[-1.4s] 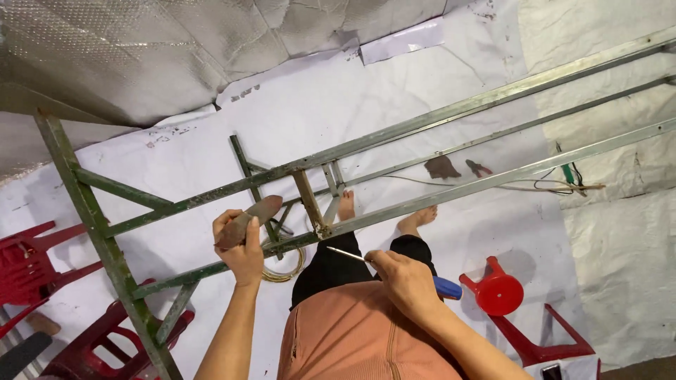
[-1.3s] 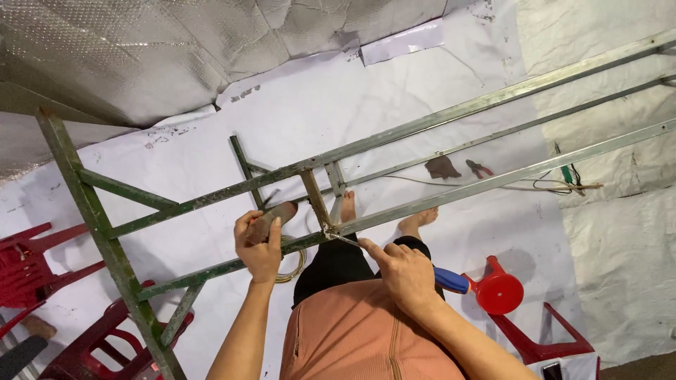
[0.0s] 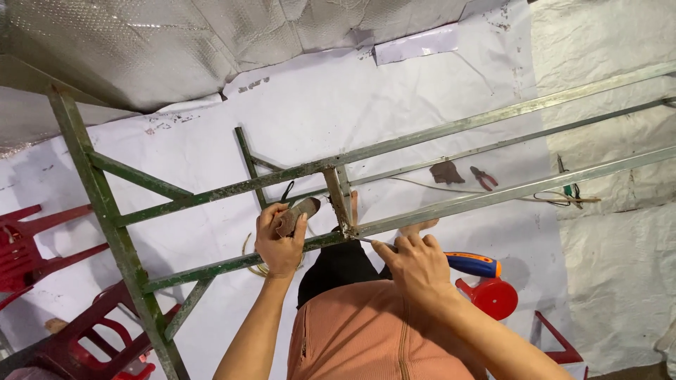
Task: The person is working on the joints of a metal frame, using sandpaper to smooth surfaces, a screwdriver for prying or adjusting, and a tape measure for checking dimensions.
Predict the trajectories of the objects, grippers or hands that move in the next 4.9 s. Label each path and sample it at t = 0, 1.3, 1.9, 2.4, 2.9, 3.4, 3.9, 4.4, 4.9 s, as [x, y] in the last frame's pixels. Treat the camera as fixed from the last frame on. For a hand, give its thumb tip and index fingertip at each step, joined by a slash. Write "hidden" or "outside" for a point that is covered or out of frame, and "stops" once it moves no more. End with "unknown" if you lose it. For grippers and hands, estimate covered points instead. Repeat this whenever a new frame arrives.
blue and orange screwdriver: [435, 256] [440, 241] [442, 248] [432, 246] [431, 245] [441, 240] [446, 242] [445, 246] [439, 249]
right hand: [396, 252]/[378, 243] [397, 240]/[384, 236] [406, 240]/[384, 235] [394, 238]/[372, 236] [389, 239]/[370, 234] [400, 242]/[385, 232] stops

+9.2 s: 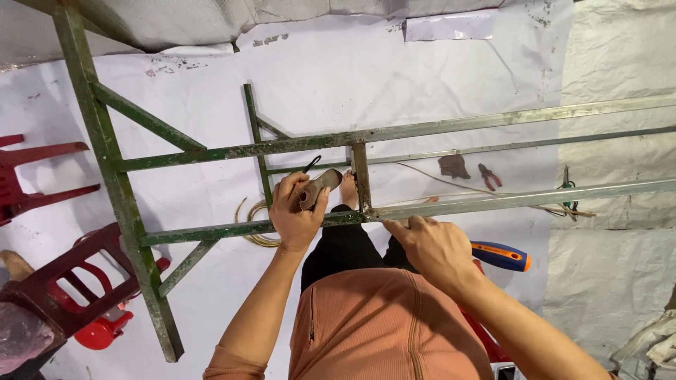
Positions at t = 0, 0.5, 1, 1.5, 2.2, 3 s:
right hand: [413, 236]/[392, 223] [417, 232]/[396, 221] [418, 235]/[399, 222] [400, 230]/[378, 224] [408, 232]/[389, 223] [415, 240]/[395, 230]

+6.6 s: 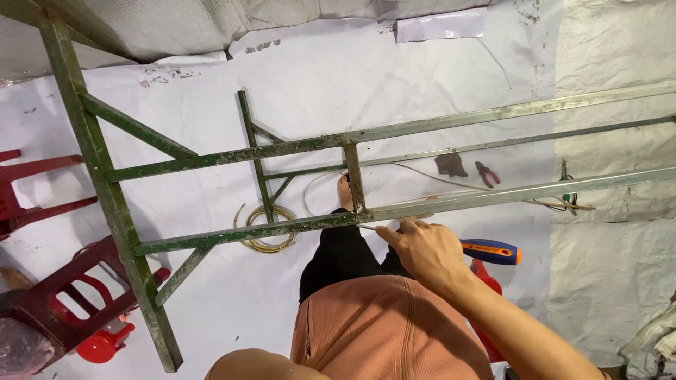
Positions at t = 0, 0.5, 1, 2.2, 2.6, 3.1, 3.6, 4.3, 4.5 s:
orange tape measure: hidden [267, 326] [275, 223] hidden hidden hidden hidden hidden hidden
brown rolled sandpaper: hidden [242, 353] [263, 202] [285, 194] stops
right hand: [407, 238]/[386, 231] [409, 229]/[390, 214] [404, 234]/[385, 227] [406, 238]/[385, 231] [405, 234]/[383, 228] [413, 229]/[390, 221] [408, 229]/[388, 222] [401, 223]/[378, 221] [408, 223]/[386, 221]

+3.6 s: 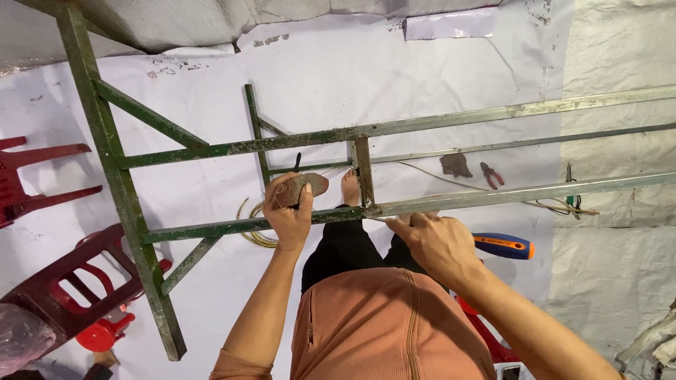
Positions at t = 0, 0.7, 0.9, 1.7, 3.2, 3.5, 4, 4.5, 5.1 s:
blue and orange screwdriver: [456, 236] [449, 239] [456, 239] [489, 233] [478, 232] [480, 234] [479, 235] [502, 241] [491, 254]
right hand: [415, 230]/[395, 223] [409, 224]/[386, 221] [416, 224]/[393, 221] [447, 222]/[423, 220] [435, 222]/[414, 219] [435, 226]/[414, 221] [442, 224]/[419, 218] [458, 226]/[435, 219] [451, 233]/[435, 227]

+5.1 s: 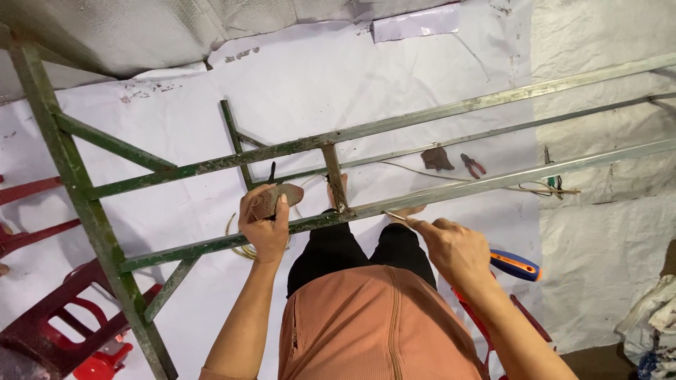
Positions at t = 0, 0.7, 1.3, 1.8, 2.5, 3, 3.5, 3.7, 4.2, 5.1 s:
blue and orange screwdriver: [469, 247] [435, 259] [396, 245] [381, 224] [390, 233] [424, 224] [434, 162] [424, 187] [396, 250] [388, 267]
left hand: [283, 195]/[274, 189] [285, 193]/[278, 190] [283, 190]/[281, 191] [287, 190]/[285, 196] [288, 189]/[285, 197] [290, 188]/[287, 195] [291, 186]/[290, 191] [290, 186]/[288, 191] [286, 191]/[278, 186] [281, 202]/[270, 191]
right hand: [430, 230]/[414, 225] [404, 241]/[387, 229] [387, 236]/[368, 219] [385, 227]/[362, 205] [392, 229]/[366, 208] [394, 211]/[367, 199] [391, 179]/[378, 181] [387, 182]/[382, 179] [398, 234]/[393, 235] [386, 295]/[383, 258]

